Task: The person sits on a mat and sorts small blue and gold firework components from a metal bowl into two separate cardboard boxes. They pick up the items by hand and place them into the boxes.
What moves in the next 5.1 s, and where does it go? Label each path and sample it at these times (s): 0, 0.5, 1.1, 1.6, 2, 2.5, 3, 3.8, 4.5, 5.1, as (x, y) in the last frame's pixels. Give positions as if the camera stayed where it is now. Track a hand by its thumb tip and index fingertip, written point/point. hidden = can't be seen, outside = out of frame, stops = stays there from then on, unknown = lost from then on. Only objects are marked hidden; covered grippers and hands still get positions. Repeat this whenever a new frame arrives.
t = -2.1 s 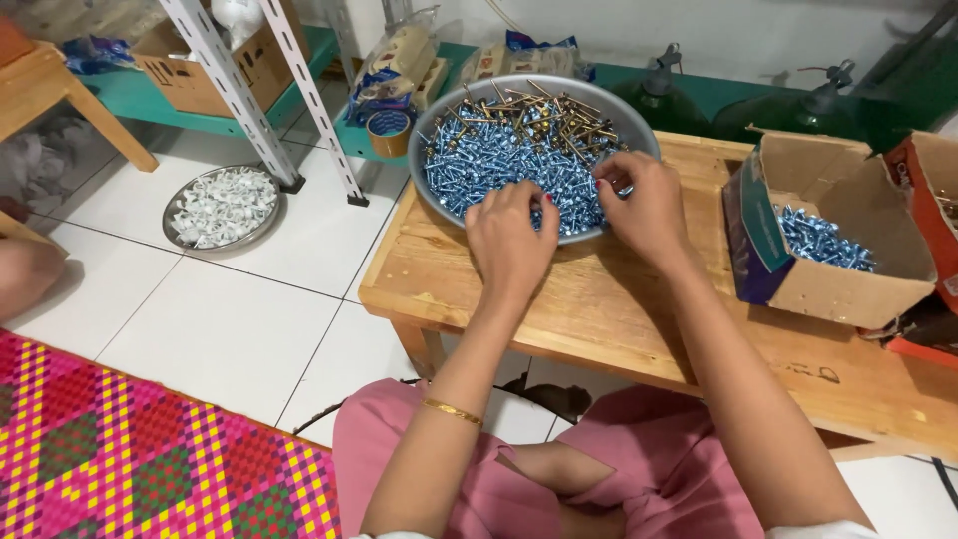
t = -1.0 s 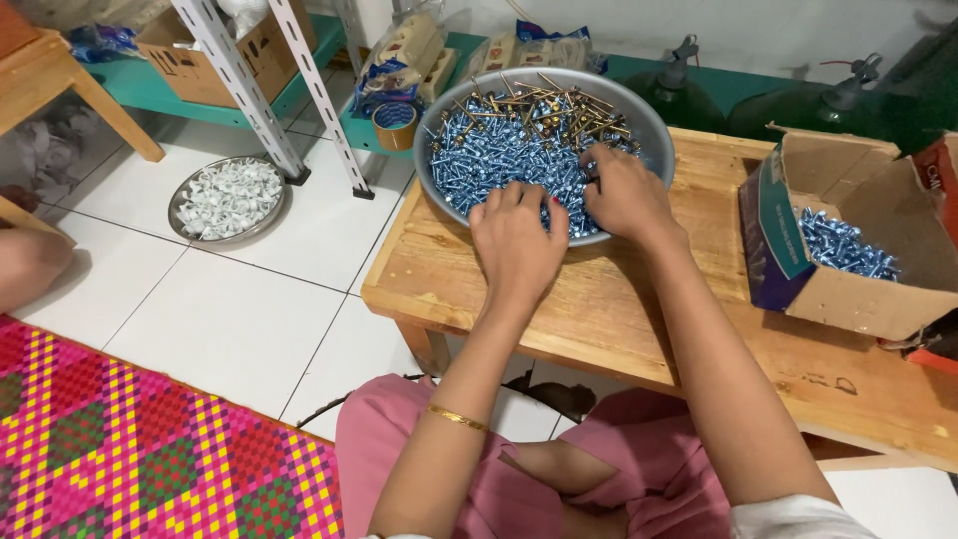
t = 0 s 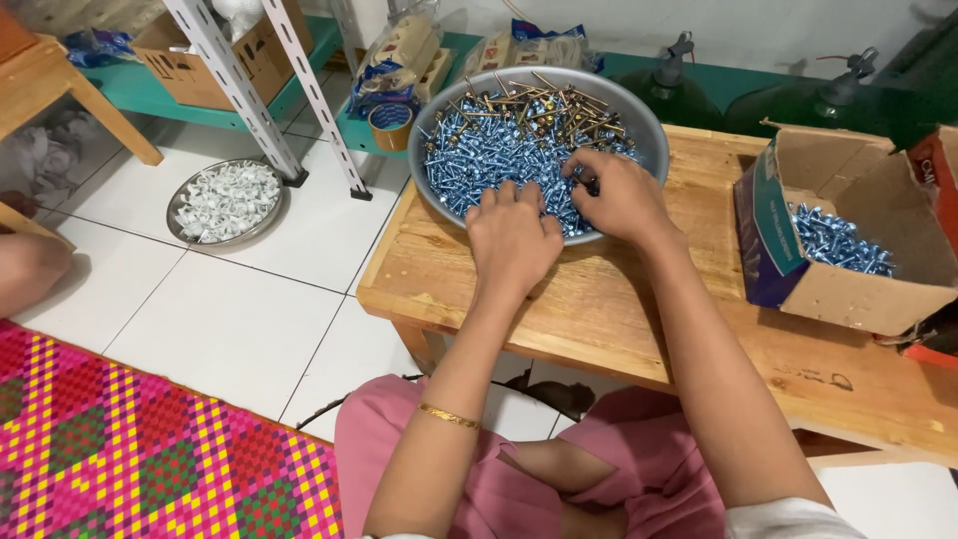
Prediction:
gold long-stemmed component: hidden hidden (580, 188) (562, 198) (584, 183) (589, 180) (583, 183) (576, 185) (591, 190) (723, 187)
small blue component: hidden hidden (535, 201) (541, 204) (542, 204) (530, 200) (537, 201) (536, 202) (551, 202) (708, 206)
left hand: (545, 221)/(537, 215) (534, 219)/(535, 210) (538, 214)/(539, 197) (541, 217)/(549, 201) (546, 213)/(554, 199) (539, 201)/(545, 189) (544, 208)/(548, 192) (544, 209)/(543, 190) (554, 212)/(554, 193) (713, 217)/(710, 198)
right hand: (582, 192)/(569, 177) (570, 200)/(566, 171) (588, 197)/(578, 191) (573, 210)/(567, 203) (579, 198)/(578, 194) (584, 198)/(584, 195) (581, 200)/(580, 199) (575, 213)/(572, 209) (591, 214)/(589, 206) (724, 217)/(724, 208)

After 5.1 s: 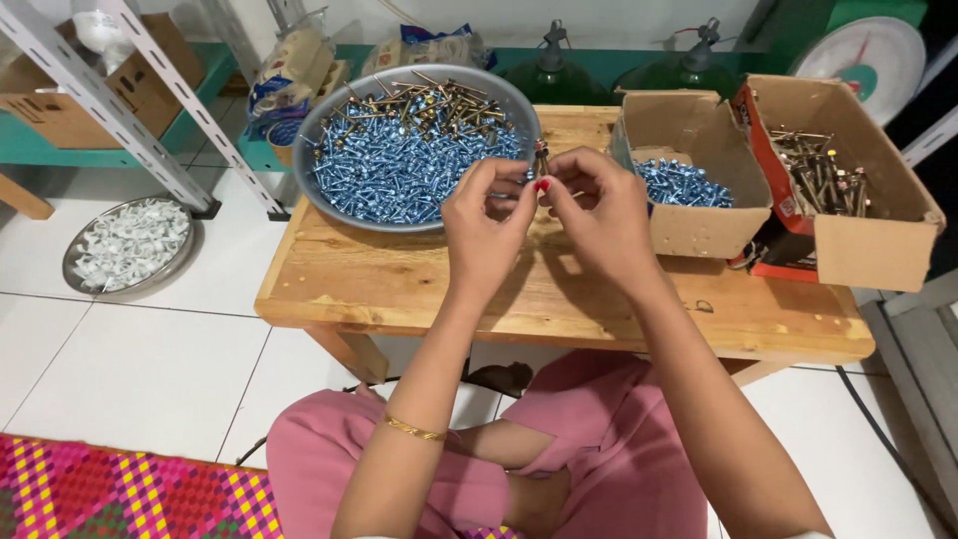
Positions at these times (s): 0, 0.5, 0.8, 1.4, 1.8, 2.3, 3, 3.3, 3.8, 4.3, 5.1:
gold long-stemmed component: (540, 157) (722, 110) (840, 118) (867, 164) (862, 173) hidden hidden hidden hidden hidden hidden
small blue component: (528, 175) (677, 142) (745, 133) hidden hidden hidden hidden hidden hidden hidden hidden
left hand: (535, 184)/(527, 168) (682, 153)/(677, 129) (739, 147)/(741, 133) (718, 180)/(716, 174) (716, 183)/(707, 181) (732, 160)/(735, 156) (580, 148)/(580, 141) (491, 150)/(489, 150) (408, 183)/(406, 179) (421, 194)/(420, 176) (419, 213)/(430, 201)
right hand: (547, 183)/(545, 175) (717, 143)/(721, 138) (851, 157)/(849, 149) (885, 185)/(887, 185) (878, 195)/(885, 191) (887, 179)/(891, 169) (655, 138)/(658, 129) (545, 137)/(544, 134) (478, 160)/(477, 155) (448, 141)/(444, 136) (458, 146)/(453, 138)

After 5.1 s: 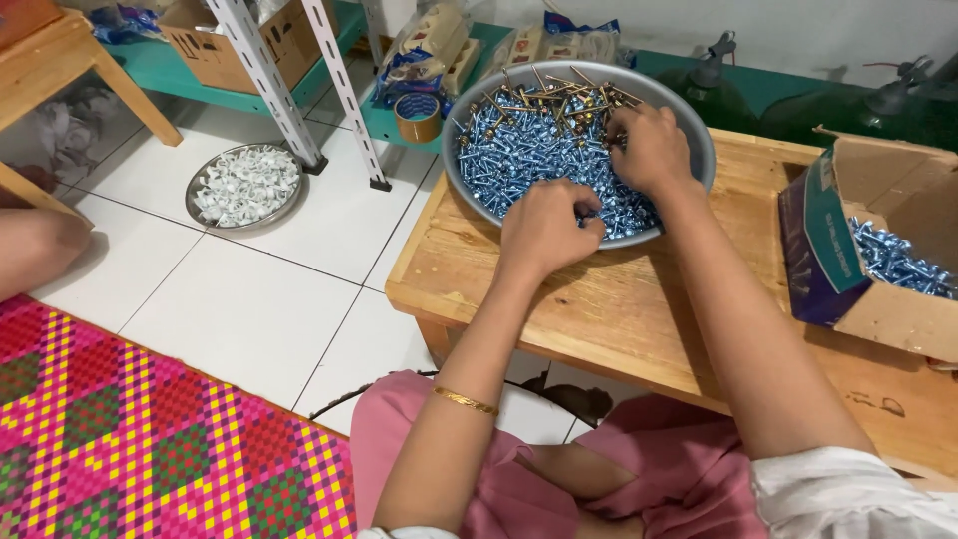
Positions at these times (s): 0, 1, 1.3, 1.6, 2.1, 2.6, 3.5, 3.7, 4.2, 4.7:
gold long-stemmed component: (618, 139) (652, 189) (642, 201) (642, 197) (640, 203) (666, 194) (681, 185) (680, 184) (665, 183) (655, 183)
small blue component: hidden hidden (596, 216) (584, 209) (582, 203) (577, 198) (568, 197) (569, 198) (568, 198) (571, 182)
left hand: (588, 225)/(599, 212) (603, 230)/(602, 210) (603, 223)/(596, 213) (596, 221)/(592, 206) (591, 219)/(590, 208) (582, 207)/(586, 198) (574, 203)/(579, 197) (576, 208)/(577, 203) (577, 207)/(586, 198) (579, 178)/(585, 166)
right hand: (618, 151)/(615, 142) (656, 207)/(661, 191) (647, 213)/(648, 199) (650, 213)/(645, 197) (644, 219)/(638, 203) (652, 206)/(671, 200) (666, 199)/(682, 190) (666, 198)/(682, 189) (653, 209)/(664, 209) (654, 212)/(656, 207)

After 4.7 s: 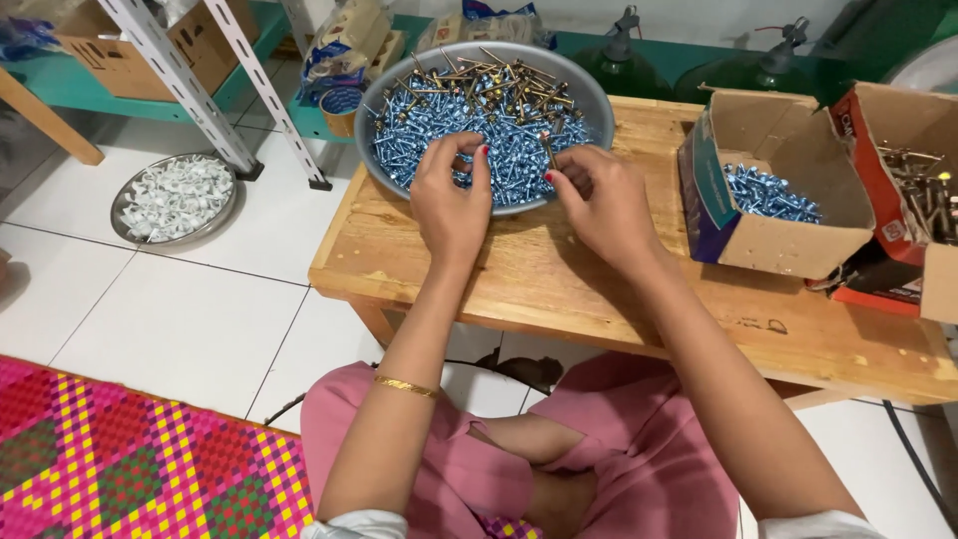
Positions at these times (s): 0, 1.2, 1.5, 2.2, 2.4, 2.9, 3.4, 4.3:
gold long-stemmed component: (548, 150) outside (897, 127) hidden hidden hidden hidden hidden
small blue component: (472, 156) hidden hidden (814, 178) hidden hidden hidden hidden
left hand: (479, 151)/(481, 140) (812, 174)/(823, 169) (785, 179)/(804, 189) (803, 185)/(811, 185) (828, 164)/(832, 152) (638, 123)/(644, 112) (461, 137)/(463, 132) (470, 182)/(480, 177)
right hand: (551, 177)/(552, 171) outside (950, 133)/outside (936, 140)/(930, 131) (957, 89)/(953, 81) (664, 107)/(650, 96) (524, 133)/(513, 128) (559, 133)/(545, 102)

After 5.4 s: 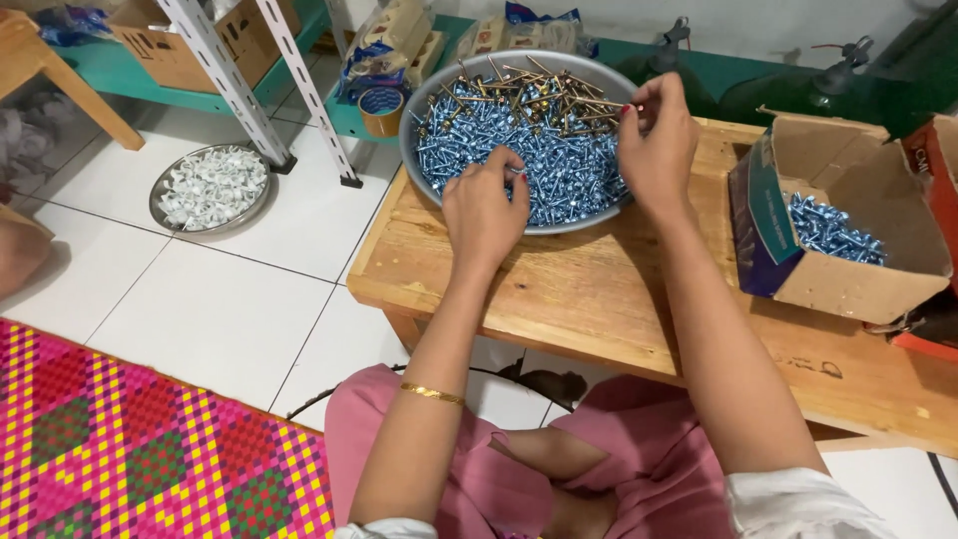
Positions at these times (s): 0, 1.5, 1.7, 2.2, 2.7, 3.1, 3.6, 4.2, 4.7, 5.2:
gold long-stemmed component: (633, 109) (579, 174) (585, 167) (581, 166) (586, 165) (609, 163) (823, 196) outside hidden hidden
small blue component: (513, 172) (536, 185) (531, 186) (532, 186) (532, 182) (562, 180) (810, 200) (889, 212) hidden hidden
left hand: (512, 184)/(517, 169) (547, 187)/(537, 183) (543, 188)/(534, 181) (543, 193)/(534, 185) (535, 186)/(528, 180) (565, 182)/(560, 175) (812, 213)/(814, 193) (885, 216)/(882, 210) (852, 221)/(852, 228) (867, 206)/(884, 201)
right hand: (632, 112)/(639, 100) (572, 202)/(579, 200) (579, 195)/(583, 193) (580, 192)/(583, 193) (585, 192)/(588, 193) (605, 191)/(612, 190) (869, 203)/(886, 198) outside outside outside

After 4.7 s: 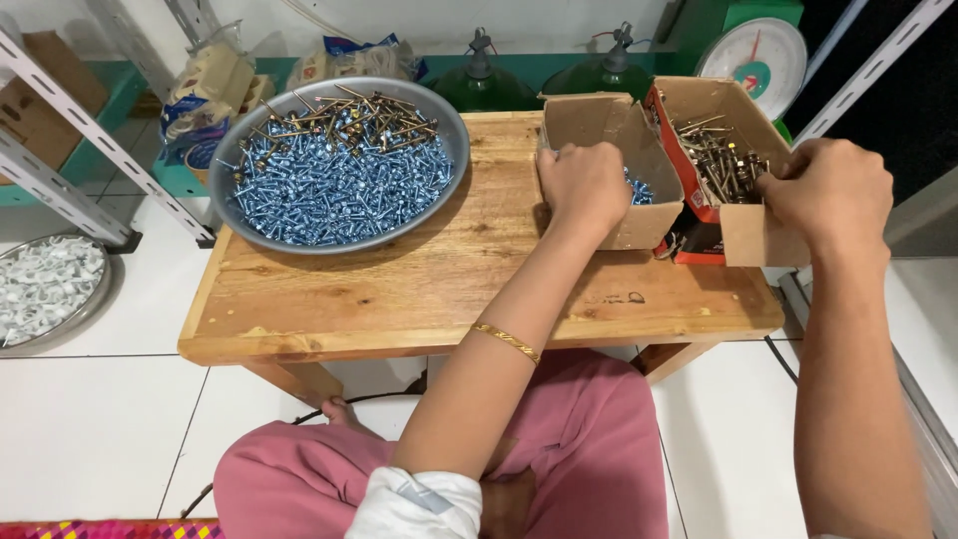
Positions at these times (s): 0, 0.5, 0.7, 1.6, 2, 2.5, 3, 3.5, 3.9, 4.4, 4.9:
gold long-stemmed component: hidden hidden hidden hidden hidden hidden hidden hidden (376, 151) (376, 146) (360, 192)
small blue component: hidden hidden hidden hidden hidden hidden hidden hidden hidden (331, 213) (286, 198)
left hand: (605, 184)/(609, 189) (581, 171)/(589, 165) (519, 182)/(523, 170) (316, 212)/(313, 205) (340, 217)/(335, 213) (338, 222)/(336, 217) (339, 222)/(337, 213) (334, 222)/(333, 210) (331, 224)/(343, 201) (331, 223)/(338, 219) (288, 202)/(288, 198)
right hand: (776, 187)/(790, 185) (736, 163)/(742, 165) (622, 170)/(626, 169) (390, 180)/(385, 175) (397, 166)/(381, 143) (402, 186)/(387, 151) (402, 174)/(399, 159) (387, 158)/(386, 151) (391, 154)/(364, 151) (383, 158)/(372, 143) (372, 224)/(366, 197)

